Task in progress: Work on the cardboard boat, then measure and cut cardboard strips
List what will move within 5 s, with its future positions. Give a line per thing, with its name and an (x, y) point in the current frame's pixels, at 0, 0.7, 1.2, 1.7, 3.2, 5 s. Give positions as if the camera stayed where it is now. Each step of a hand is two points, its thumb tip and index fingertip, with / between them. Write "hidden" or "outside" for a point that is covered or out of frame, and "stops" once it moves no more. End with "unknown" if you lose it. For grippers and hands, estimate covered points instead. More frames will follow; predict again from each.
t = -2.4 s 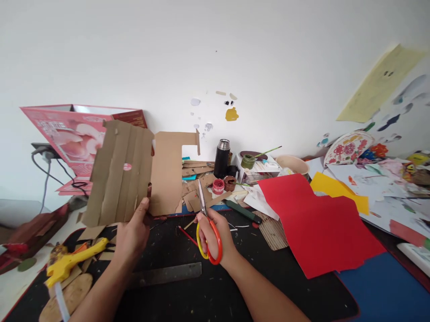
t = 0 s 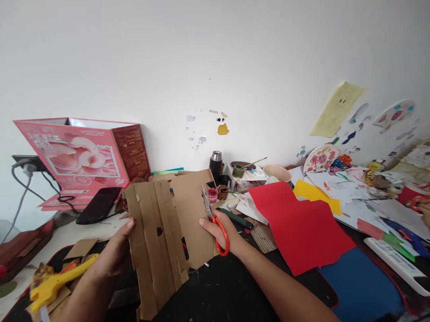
slotted brown cardboard sheet: (171, 234) (171, 244) (171, 248) (177, 247) (176, 246) (185, 260)
left hand: (137, 217)/(157, 219) (150, 224)/(147, 215) (154, 227)/(150, 220) (161, 229)/(155, 223) (137, 195)/(148, 199) (191, 199)/(180, 211)
right hand: (198, 219)/(201, 223) (204, 217)/(205, 231) unknown

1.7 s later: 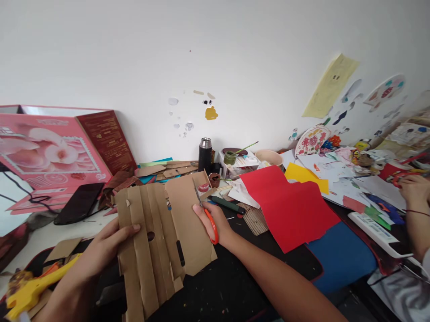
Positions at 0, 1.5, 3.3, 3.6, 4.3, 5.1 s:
slotted brown cardboard sheet: (165, 240) (165, 239) (173, 253) (174, 254) (170, 253) (161, 252)
scissors with orange and yellow handles: (208, 216) (210, 218) hidden hidden (201, 227) (195, 222)
left hand: (145, 224)/(141, 218) (113, 191)/(131, 193) (176, 191)/(166, 204) (177, 192)/(166, 205) (175, 192)/(167, 205) (166, 188)/(160, 199)

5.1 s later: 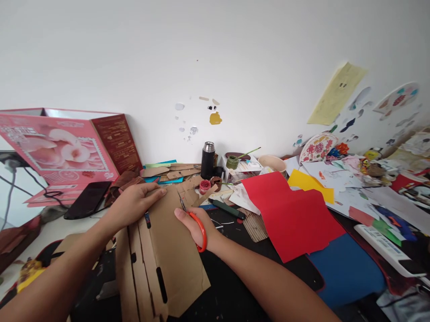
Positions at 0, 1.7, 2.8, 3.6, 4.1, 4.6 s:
slotted brown cardboard sheet: (159, 251) (172, 216) (126, 179) (133, 183) (138, 185) (136, 186)
scissors with orange and yellow handles: (194, 224) (214, 201) (190, 225) (179, 233) (182, 236) (182, 236)
left hand: (168, 189)/(162, 199) (148, 191)/(149, 187) (100, 183)/(95, 185) (102, 185)/(101, 186) (112, 184)/(107, 185) (113, 184)/(108, 185)
right hand: (175, 209)/(181, 225) (202, 193)/(201, 200) (183, 211)/(171, 221) (160, 226)/(160, 233) (162, 233)/(163, 237) (162, 234)/(165, 236)

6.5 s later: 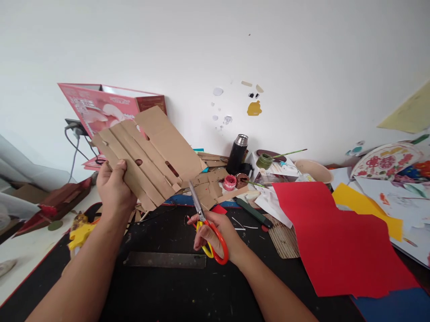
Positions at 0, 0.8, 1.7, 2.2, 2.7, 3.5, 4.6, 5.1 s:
slotted brown cardboard sheet: (149, 157) (170, 173) (174, 230) (202, 196) (205, 186) (197, 195) (164, 164) (167, 167)
scissors with orange and yellow handles: (207, 229) (216, 226) (241, 206) (264, 200) (257, 199) (254, 205) (223, 217) (204, 239)
left hand: (129, 162)/(122, 159) (151, 166)/(147, 163) (172, 188)/(170, 182) (119, 205)/(174, 187) (176, 197)/(177, 187) (169, 184)/(164, 180) (147, 164)/(145, 163) unknown
right hand: (199, 226)/(187, 223) (207, 216)/(196, 215) (231, 191)/(226, 194) (259, 184)/(255, 183) (256, 183)/(249, 185) (252, 183)/(231, 181) (215, 201)/(207, 207) (184, 242)/(186, 234)

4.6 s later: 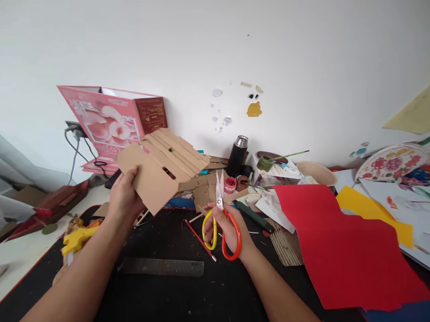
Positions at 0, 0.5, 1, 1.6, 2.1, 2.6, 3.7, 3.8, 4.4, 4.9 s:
slotted brown cardboard sheet: (162, 166) (165, 169) stops
scissors with orange and yellow handles: (222, 222) (202, 245) (205, 241) stops
right hand: (213, 205)/(205, 211) (181, 248)/(183, 240) (185, 238)/(184, 236) (183, 240)/(184, 238) (181, 241)/(186, 238) (183, 240)/(192, 242) (184, 238)/(196, 247) (185, 238)/(196, 247) (189, 236)/(193, 246) (188, 236)/(195, 246)

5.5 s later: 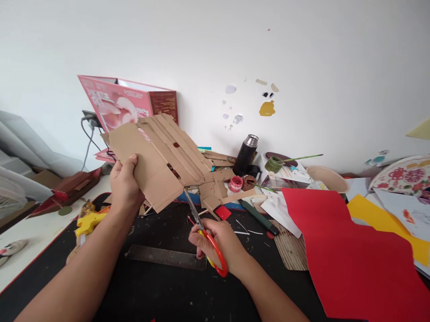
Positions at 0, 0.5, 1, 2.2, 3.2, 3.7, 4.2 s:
slotted brown cardboard sheet: (157, 158) (179, 171) (183, 175) (188, 181) (178, 170) (182, 173) (182, 176)
scissors with orange and yellow handles: (206, 240) (208, 238) (207, 238) (208, 240) (210, 233) (229, 220) (229, 218)
left hand: (142, 153)/(135, 156) (161, 162)/(160, 162) (165, 164)/(165, 164) (174, 167)/(172, 169) (160, 161)/(155, 166) (161, 163)/(156, 164) (166, 165)/(163, 166)
right hand: (184, 239)/(192, 237) (191, 233)/(191, 234) (188, 242)/(188, 231) (189, 246)/(188, 229) (189, 236)/(191, 223) (226, 203)/(216, 205) (223, 197)/(219, 214)

